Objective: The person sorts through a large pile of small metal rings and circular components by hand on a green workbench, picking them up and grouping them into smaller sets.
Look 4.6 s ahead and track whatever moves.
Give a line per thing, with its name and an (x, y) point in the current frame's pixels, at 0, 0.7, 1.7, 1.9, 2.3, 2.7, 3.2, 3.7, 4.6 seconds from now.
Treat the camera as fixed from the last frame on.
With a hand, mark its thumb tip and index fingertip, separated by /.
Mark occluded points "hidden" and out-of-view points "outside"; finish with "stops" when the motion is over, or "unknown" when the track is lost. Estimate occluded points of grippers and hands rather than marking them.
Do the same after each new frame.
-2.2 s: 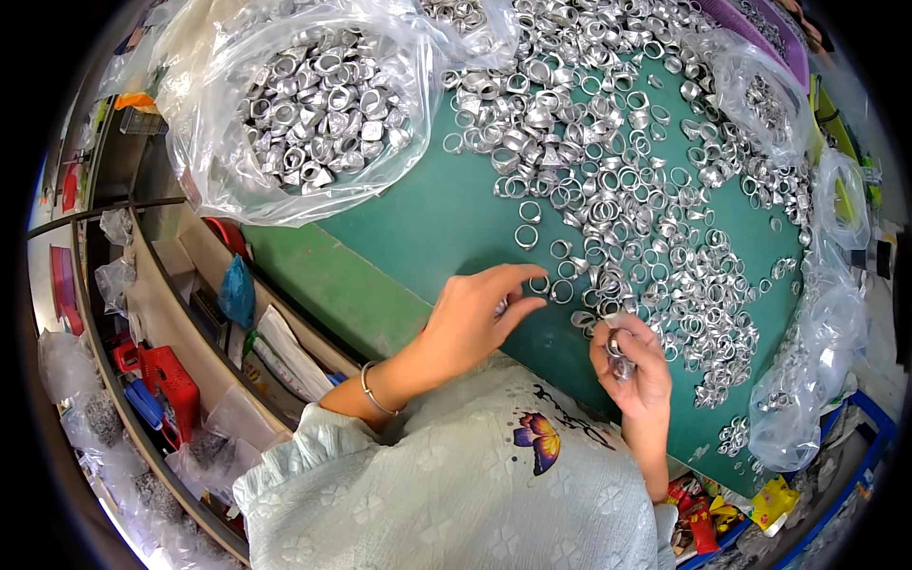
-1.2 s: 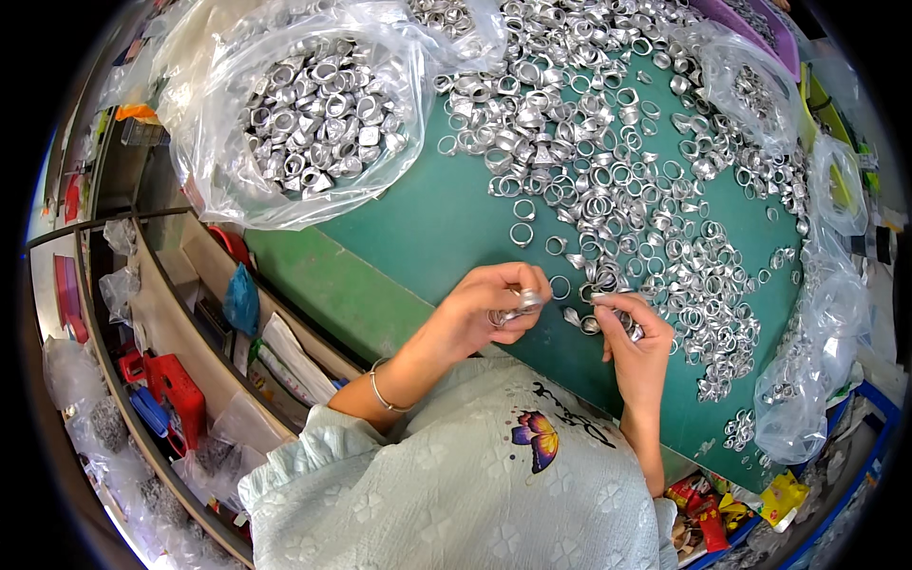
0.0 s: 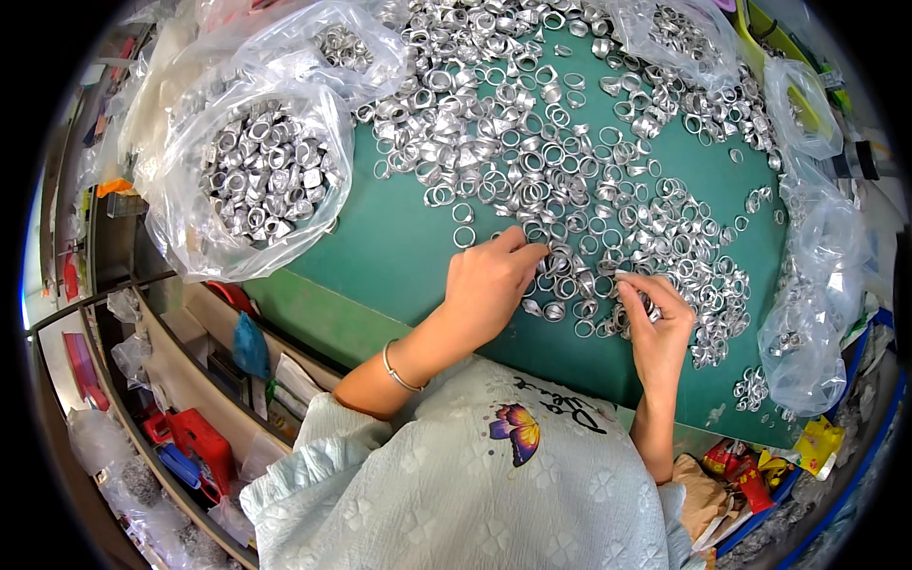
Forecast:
handful of silver rings: (489, 303) (511, 293) (470, 274) (499, 293) (518, 287) (516, 297) (514, 300) (523, 307) (477, 290)
handful of silver rings: (648, 306) (632, 311) (589, 240) (603, 274) (596, 288) (602, 298) (604, 304) (601, 311) (616, 304)
left hand: (529, 261)/(543, 248) (529, 273)/(544, 280) (473, 223)/(510, 246) (517, 245)/(543, 246) (569, 303)/(571, 255) (573, 325)/(566, 266) (567, 324)/(562, 265) (571, 331)/(576, 263) (489, 254)/(502, 275)
right hand: (625, 288)/(627, 275) (601, 293)/(596, 285) (570, 228)/(567, 221) (586, 261)/(577, 248) (582, 289)/(569, 280) (572, 296)/(565, 282) (571, 297)/(564, 279) (568, 303)/(569, 289) (641, 261)/(624, 311)

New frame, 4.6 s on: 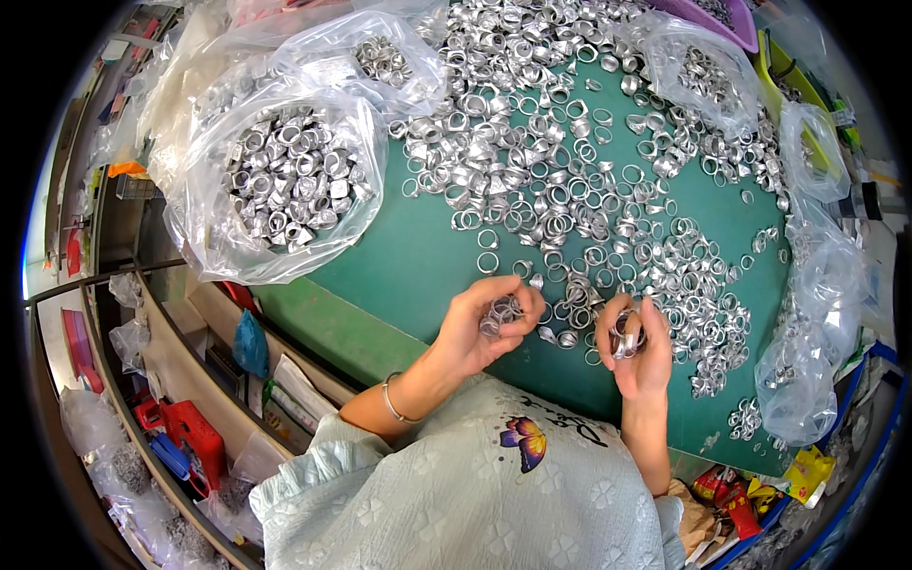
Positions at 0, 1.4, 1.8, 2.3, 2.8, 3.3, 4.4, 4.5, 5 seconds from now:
handful of silver rings: (500, 315) (515, 306) hidden hidden hidden hidden hidden hidden (524, 298)
handful of silver rings: (627, 335) (648, 329) (644, 322) (646, 334) (698, 349) (696, 362) (664, 367) (670, 363) (671, 375)
left hand: (514, 281)/(526, 302) (545, 292)/(556, 287) (536, 216)/(541, 206) (539, 235)/(539, 230) (544, 231)/(545, 228) (589, 267)/(598, 259) (573, 312)/(581, 298) (592, 329)/(605, 307) (555, 295)/(552, 280)
right hand: (653, 296)/(634, 341) (683, 302)/(654, 319) (678, 293)/(645, 310) (660, 296)/(646, 326) (708, 323)/(694, 322) (676, 342)/(674, 340) (656, 348)/(663, 347) (663, 346)/(669, 345) (663, 357)/(672, 351)

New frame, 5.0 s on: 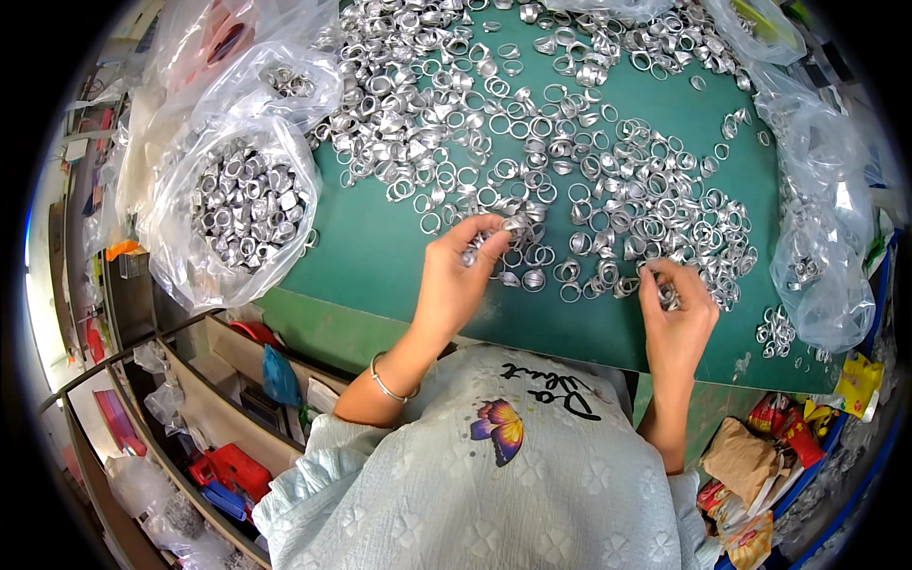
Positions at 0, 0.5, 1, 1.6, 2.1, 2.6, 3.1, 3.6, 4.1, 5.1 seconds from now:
handful of silver rings: (475, 249) (482, 260) (483, 272) (503, 298) (512, 319) (514, 308) (518, 293) (513, 294) (506, 364) (521, 337)
handful of silver rings: (665, 294) (582, 284) (624, 298) (614, 324) (591, 329) (609, 302) (607, 299) (618, 289) (628, 288) (577, 278)
left hand: (505, 237)/(501, 224) (504, 250)/(497, 231) (516, 264)/(512, 254) (536, 300)/(549, 286) (533, 278)/(555, 282) (541, 298)/(560, 309) (555, 295)/(566, 277) (534, 282)/(564, 264) (531, 339)/(534, 367) (551, 353)/(556, 346)
right hand: (651, 275)/(658, 267) (569, 274)/(582, 272) (590, 286)/(596, 281) (578, 316)/(592, 304) (548, 322)/(549, 317) (577, 307)/(565, 275) (570, 303)/(575, 277) (604, 272)/(605, 254) (603, 276)/(610, 259) (569, 270)/(571, 261)

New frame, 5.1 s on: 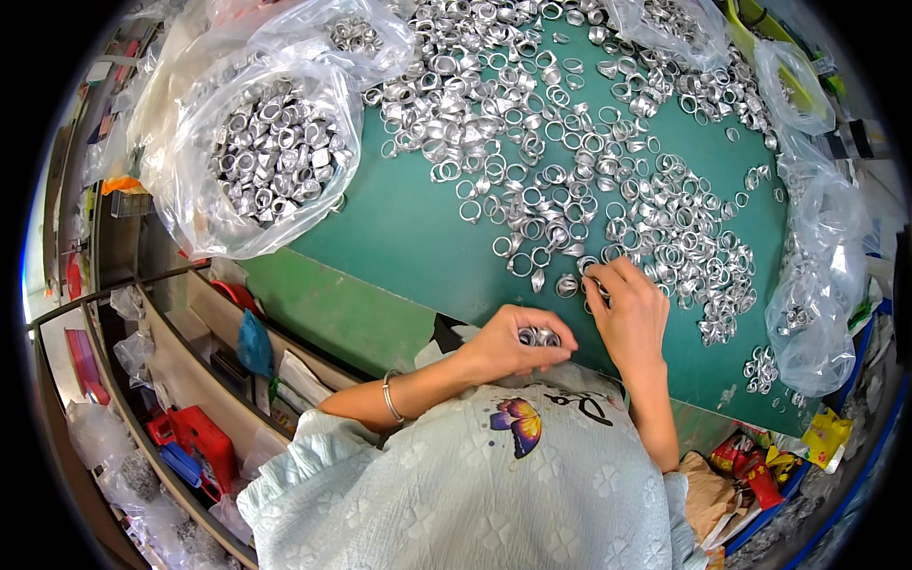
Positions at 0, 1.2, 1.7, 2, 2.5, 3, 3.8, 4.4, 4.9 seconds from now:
handful of silver rings: (539, 338) (536, 321) (533, 325) (535, 334) (546, 334) (568, 324) (589, 313) (605, 316) (601, 340)
handful of silver rings: (600, 289) (595, 336) (600, 339) (605, 343) (674, 355) (660, 347) (651, 346) (633, 356) (684, 339)
left hand: (566, 357)/(570, 351) (579, 342)/(587, 301) (577, 341)/(580, 309) (565, 327)/(576, 320) (569, 335)/(578, 333) (599, 336)/(609, 328) (605, 281)/(609, 277) (623, 276)/(634, 290) (628, 310)/(640, 312)
right hand: (593, 281)/(597, 273) (594, 320)/(585, 308) (593, 328)/(589, 314) (572, 331)/(573, 314) (651, 339)/(659, 324) (653, 331)/(653, 326) (652, 335)/(656, 329) (608, 342)/(618, 331) (680, 329)/(697, 323)

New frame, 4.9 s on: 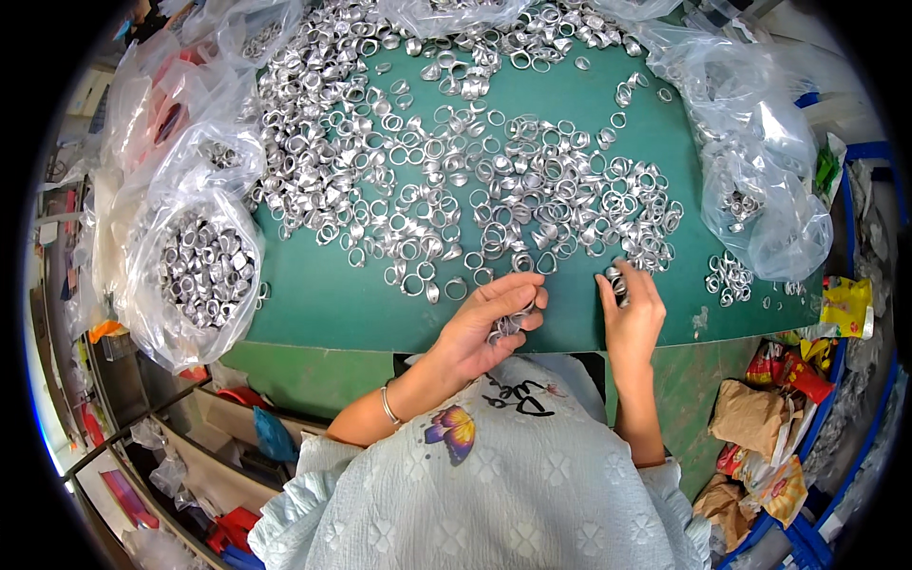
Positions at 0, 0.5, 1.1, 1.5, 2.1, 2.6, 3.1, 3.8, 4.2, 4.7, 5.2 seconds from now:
handful of silver rings: (507, 323) (502, 326) (507, 318) (505, 299) (525, 264) (508, 235) (517, 215) (504, 221) (506, 223) (491, 173) (484, 169)
handful of silver rings: (616, 285) (612, 302) (594, 295) (599, 266) (607, 203) (592, 202) (618, 183) (636, 37) outside (605, 91) (582, 165)
left hand: (522, 285)/(539, 281) (521, 290)/(533, 282) (521, 279)/(535, 274) (517, 264)/(528, 263) (537, 222)/(555, 220) (518, 199)/(533, 193) (531, 182)/(540, 183) (518, 190)/(528, 189) (520, 187)/(531, 189) (527, 161)/(535, 138) (531, 160)/(534, 121)
right hand: (607, 277)/(622, 263) (631, 281)/(596, 264) (609, 259)/(587, 257) (614, 232)/(592, 228) (619, 165)/(582, 142) (607, 164)/(572, 159) (624, 148)/(608, 153) outside outside (595, 85)/(575, 77) (588, 132)/(548, 132)

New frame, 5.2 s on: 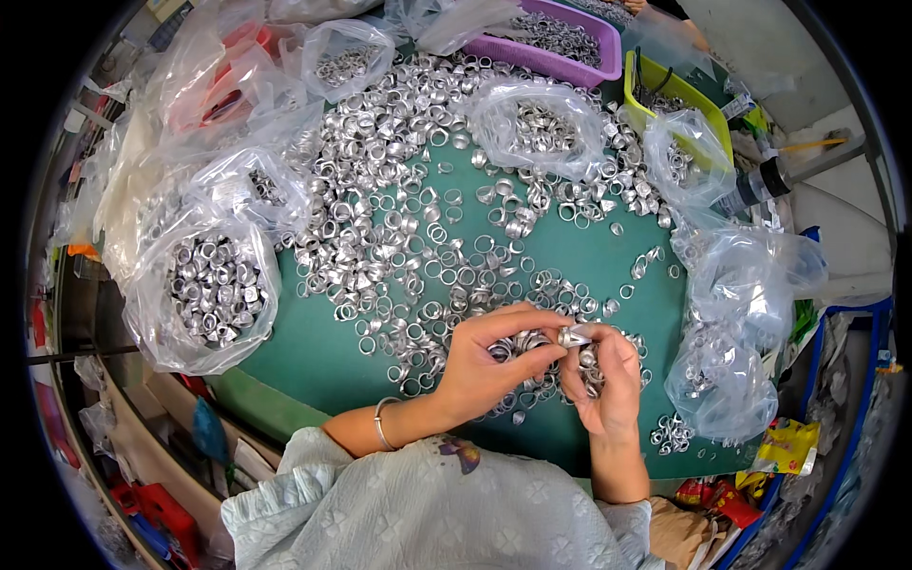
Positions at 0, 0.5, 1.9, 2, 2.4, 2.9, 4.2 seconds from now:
handful of silver rings: (516, 346) (513, 349) (515, 375) (515, 377) (515, 384) (512, 390) (503, 398)
handful of silver rings: (589, 366) (586, 371) (589, 396) (591, 397) (593, 401) (591, 410) (587, 417)
left hand: (553, 351)/(568, 321) (552, 356)/(555, 330) (552, 386)/(556, 368) (553, 387)/(557, 370) (553, 398)/(557, 377) (551, 402)/(554, 387) (544, 409)/(547, 398)
right hand: (603, 341)/(574, 330) (608, 331)/(580, 320) (627, 366)/(593, 370) (627, 367)/(593, 372) (629, 381)/(587, 378) (614, 372)/(591, 374) (616, 374)/(587, 381)

